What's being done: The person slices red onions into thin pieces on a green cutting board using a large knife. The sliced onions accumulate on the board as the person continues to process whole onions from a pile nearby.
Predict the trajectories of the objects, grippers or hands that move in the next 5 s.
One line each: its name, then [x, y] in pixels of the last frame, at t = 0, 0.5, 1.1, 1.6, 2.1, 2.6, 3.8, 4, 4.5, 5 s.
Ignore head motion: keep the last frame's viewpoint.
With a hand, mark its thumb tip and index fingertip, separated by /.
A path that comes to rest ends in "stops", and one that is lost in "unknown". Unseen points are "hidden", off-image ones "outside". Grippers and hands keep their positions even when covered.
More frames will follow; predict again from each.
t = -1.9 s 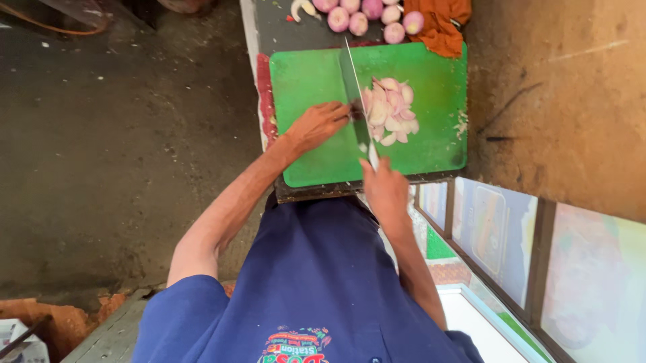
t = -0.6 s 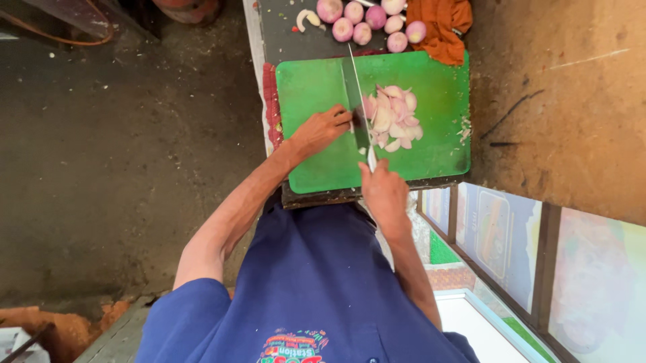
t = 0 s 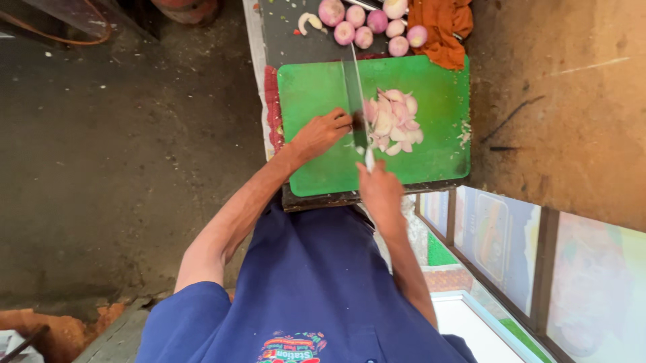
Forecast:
large steel knife: [357, 106] [359, 105] [360, 98] [358, 98] [357, 111] [372, 91] [369, 135] [362, 129] [343, 125] [340, 136]
peeled pink onion: [417, 36] [417, 36] [417, 36] [417, 36] [417, 36] [417, 36] [363, 64] [325, 123] stops
left hand: [341, 134]/[347, 127] [340, 135]/[347, 128] [342, 133]/[348, 126] [341, 130]/[348, 124] [341, 130]/[347, 123] [340, 119]/[344, 111] [357, 77]/[359, 51] [327, 132]/[331, 118] [328, 134]/[322, 122] [328, 132]/[324, 125]
right hand: [358, 164]/[375, 169] [358, 163]/[373, 169] [355, 156]/[372, 162] [359, 156]/[376, 164] [355, 173]/[372, 181] [377, 154]/[390, 157] [388, 180]/[399, 179] [380, 182]/[388, 186] [360, 183]/[371, 185] [356, 192]/[374, 188]

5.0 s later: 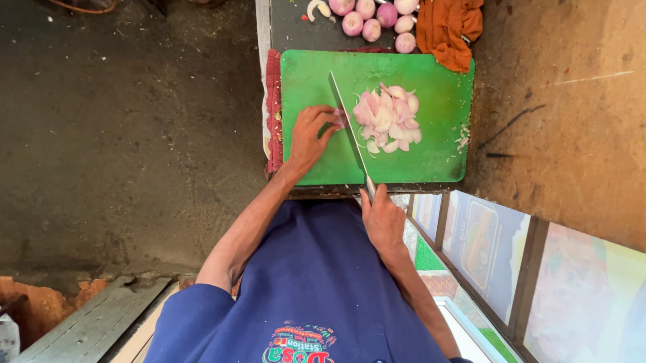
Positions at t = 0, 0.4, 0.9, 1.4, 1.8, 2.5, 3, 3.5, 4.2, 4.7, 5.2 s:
large steel knife: [350, 133] [343, 102] [373, 124] [362, 115] [368, 124] [365, 119] [360, 115] [359, 109] [362, 102] [367, 110] [363, 103]
peeled pink onion: [339, 119] [341, 119] [353, 122] [355, 124] [356, 125] [355, 123] [354, 127] [356, 125] stops
left hand: [339, 129]/[336, 121] [341, 131]/[338, 114] [342, 134]/[352, 124] [342, 138]/[351, 128] [341, 139]/[347, 132] [342, 139]/[347, 133] [342, 140]/[347, 133] [344, 139]/[350, 132] stops
right hand: [362, 192]/[380, 189] [351, 158]/[367, 163] [378, 181]/[395, 189] [368, 174]/[382, 183] [366, 176]/[381, 183] [362, 175]/[378, 185] [364, 172]/[380, 178] [365, 169]/[382, 177] [365, 166]/[382, 172] [361, 166]/[378, 175] [363, 164]/[383, 169]

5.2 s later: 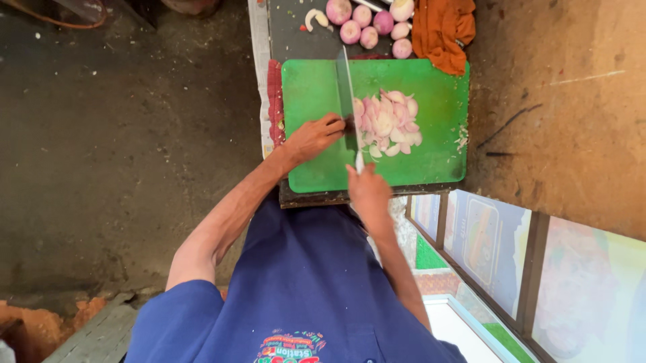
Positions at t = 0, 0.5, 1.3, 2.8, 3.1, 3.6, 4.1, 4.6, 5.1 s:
large steel knife: [349, 107] [348, 109] [349, 105] [369, 127] [372, 124] [366, 134] [352, 112] [353, 103] [359, 106]
peeled pink onion: [343, 125] [342, 128] [344, 127] [338, 101] [343, 128] [347, 122] stops
left hand: [334, 141]/[340, 133] [333, 141]/[340, 132] [334, 141]/[340, 133] [332, 107]/[337, 98] [330, 142]/[344, 131] [336, 138]/[346, 126] stops
right hand: [352, 167]/[372, 171] [351, 168]/[367, 174] [350, 164]/[366, 171] [386, 181]/[398, 182] [381, 180]/[394, 185] [376, 193]/[392, 193] [362, 173]/[377, 178] [358, 167]/[373, 172] [357, 169]/[373, 175]

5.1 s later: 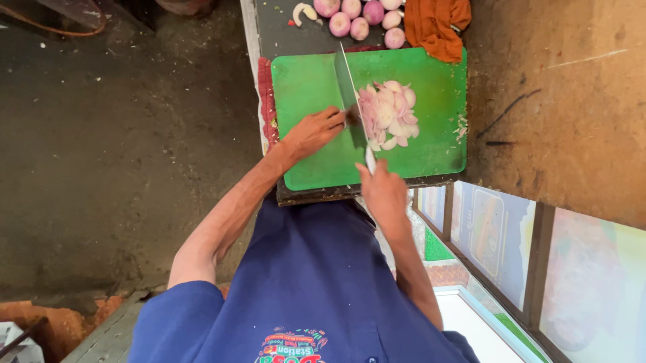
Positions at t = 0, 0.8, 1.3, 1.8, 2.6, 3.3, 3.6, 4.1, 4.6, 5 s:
large steel knife: [352, 104] [345, 103] [348, 104] [351, 106] [345, 101] [353, 103] [354, 105] [336, 147] [332, 140] [342, 132]
small peeled pink onion: [395, 38] [395, 38] [395, 38] [395, 38] [395, 38] [395, 38] [395, 38] [395, 38] [370, 69] [352, 91]
left hand: [332, 137]/[339, 129] [332, 139]/[337, 131] [332, 140]/[337, 132] [332, 140]/[336, 135] [331, 139]/[336, 132] [328, 129]/[335, 120] [345, 132]/[345, 117] [366, 66]/[363, 51] [390, 43]/[395, 24] [417, 41]/[415, 27]
right hand: [354, 167]/[371, 173] [354, 165]/[372, 170] [351, 166]/[371, 169] [348, 165]/[367, 170] [349, 166]/[367, 170] [364, 162]/[382, 168] [366, 166]/[385, 171] [360, 193]/[371, 177] [361, 184]/[373, 183] [370, 178]/[382, 177]

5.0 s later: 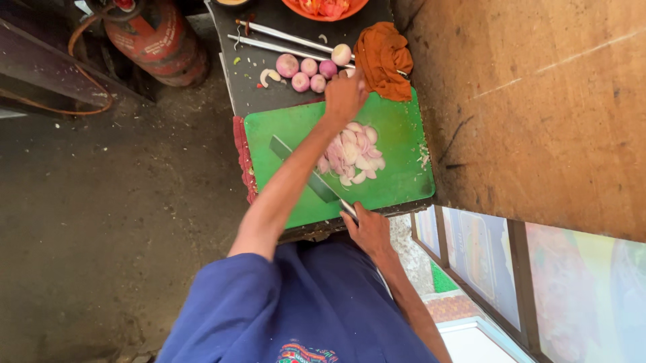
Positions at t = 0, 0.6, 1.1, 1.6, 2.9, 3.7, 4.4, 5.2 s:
large steel knife: [310, 175] [327, 160] [305, 164] [301, 166] [307, 159] [304, 150] [306, 151] [308, 155]
small peeled pink onion: [317, 134] [296, 166] [289, 164] [287, 164] [304, 166] [304, 165] [304, 166] [310, 169]
left hand: [365, 86]/[361, 74] [297, 167]/[293, 154] [293, 175]/[283, 159] [286, 173]/[280, 160] [298, 183]/[302, 173] [299, 182]/[301, 177] [298, 184]/[303, 176] [302, 182]/[307, 173]
right hand: [342, 214]/[354, 211] [349, 215]/[358, 217] [330, 217]/[341, 216] [324, 219]/[339, 219] [327, 211]/[344, 216] [323, 210]/[339, 209] [323, 208]/[340, 210] [325, 207]/[344, 210]

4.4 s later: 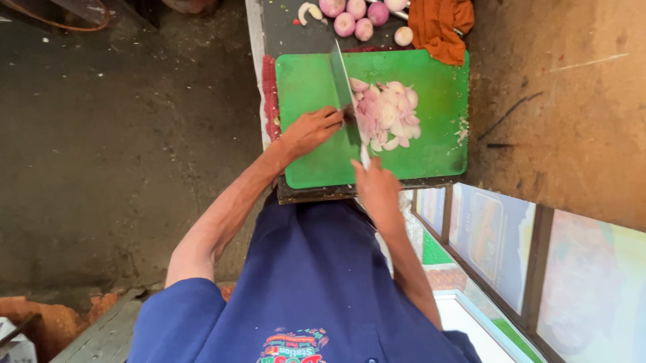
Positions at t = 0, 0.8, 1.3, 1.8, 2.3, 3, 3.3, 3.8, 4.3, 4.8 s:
large steel knife: [347, 101] [349, 105] [363, 100] [373, 90] [352, 114] [350, 102] [350, 107] [347, 99] [344, 93] [353, 115]
small peeled pink onion: [341, 117] [347, 122] [355, 119] [358, 105] [344, 122] [344, 119] [344, 120] [344, 122] [342, 122] [343, 132]
left hand: [332, 135]/[338, 127] [336, 135]/[343, 126] [348, 140]/[354, 132] [353, 125]/[353, 117] [334, 138]/[338, 132] stops
right hand: [353, 165]/[369, 171] [357, 165]/[375, 172] [365, 168]/[366, 163] [375, 144]/[396, 157] [357, 174]/[375, 183] [348, 160]/[367, 168] [349, 164]/[368, 171] [348, 160]/[367, 165] [347, 155]/[365, 162] [362, 172]/[382, 174]

